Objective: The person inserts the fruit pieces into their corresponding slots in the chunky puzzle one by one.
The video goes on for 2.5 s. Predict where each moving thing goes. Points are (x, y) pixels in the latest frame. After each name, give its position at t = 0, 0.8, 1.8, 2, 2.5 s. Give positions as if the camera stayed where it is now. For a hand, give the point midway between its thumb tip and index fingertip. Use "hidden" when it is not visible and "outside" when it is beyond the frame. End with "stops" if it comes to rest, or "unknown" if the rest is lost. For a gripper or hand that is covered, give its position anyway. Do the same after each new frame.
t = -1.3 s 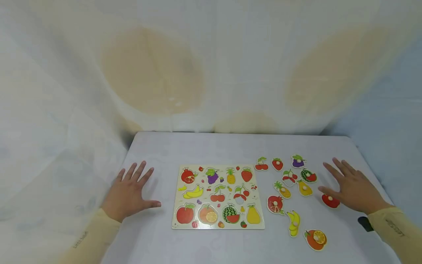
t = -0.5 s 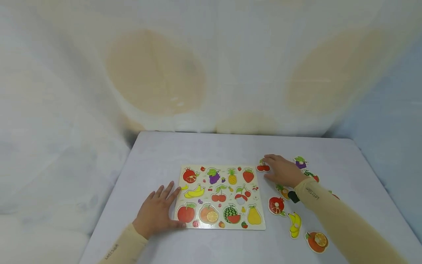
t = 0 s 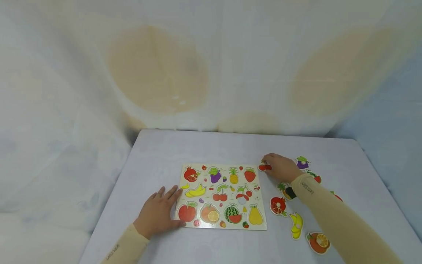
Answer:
cherry puzzle piece: (265, 165) (264, 165) (265, 165) (263, 166) (241, 179)
right hand: (264, 167) (264, 167) (265, 167) (263, 168) (240, 181)

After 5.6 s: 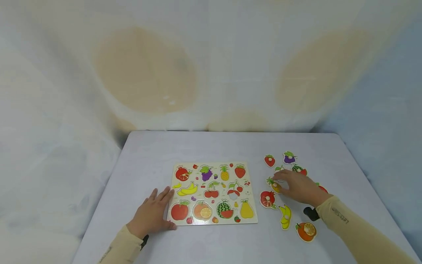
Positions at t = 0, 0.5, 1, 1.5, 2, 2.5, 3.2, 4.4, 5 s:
pineapple puzzle piece: (275, 186) (275, 186) (271, 182) (270, 181) (268, 179) (263, 178) (240, 173) (225, 174) (224, 174)
right hand: (276, 186) (275, 188) (271, 185) (269, 186) (267, 184) (261, 183) (240, 179) (225, 178) (223, 177)

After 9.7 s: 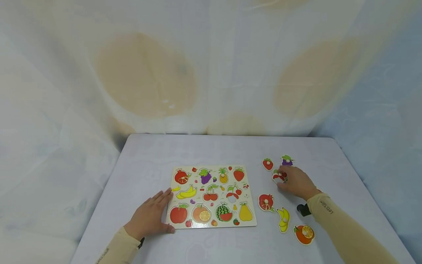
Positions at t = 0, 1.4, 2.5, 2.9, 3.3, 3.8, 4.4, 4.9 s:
lychee puzzle piece: (279, 176) (276, 176) (255, 182) (240, 190) (236, 191) (233, 193) stops
right hand: (278, 178) (275, 179) (254, 185) (240, 192) (235, 194) (232, 197) stops

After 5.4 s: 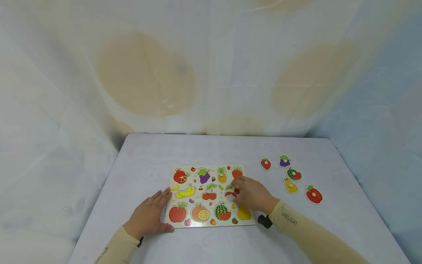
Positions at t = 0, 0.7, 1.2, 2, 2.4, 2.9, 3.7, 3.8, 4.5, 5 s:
strawberry puzzle piece: (266, 164) (266, 163) (266, 163) (266, 164) (266, 164) (267, 164) (268, 164) (267, 165) (256, 167) (243, 171)
right hand: (233, 194) (259, 172) (267, 166) (266, 166) (267, 166) (267, 167) (268, 166) (268, 167) (255, 170) (243, 175)

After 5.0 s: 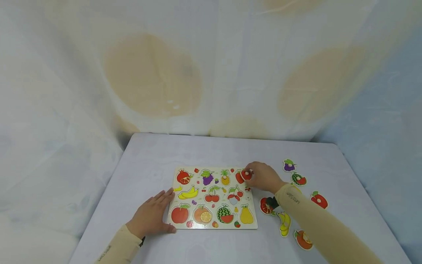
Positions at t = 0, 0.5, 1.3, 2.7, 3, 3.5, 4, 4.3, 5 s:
right hand: (246, 178) (243, 178) (240, 179) (262, 177) (269, 184) (267, 202) (266, 208) stops

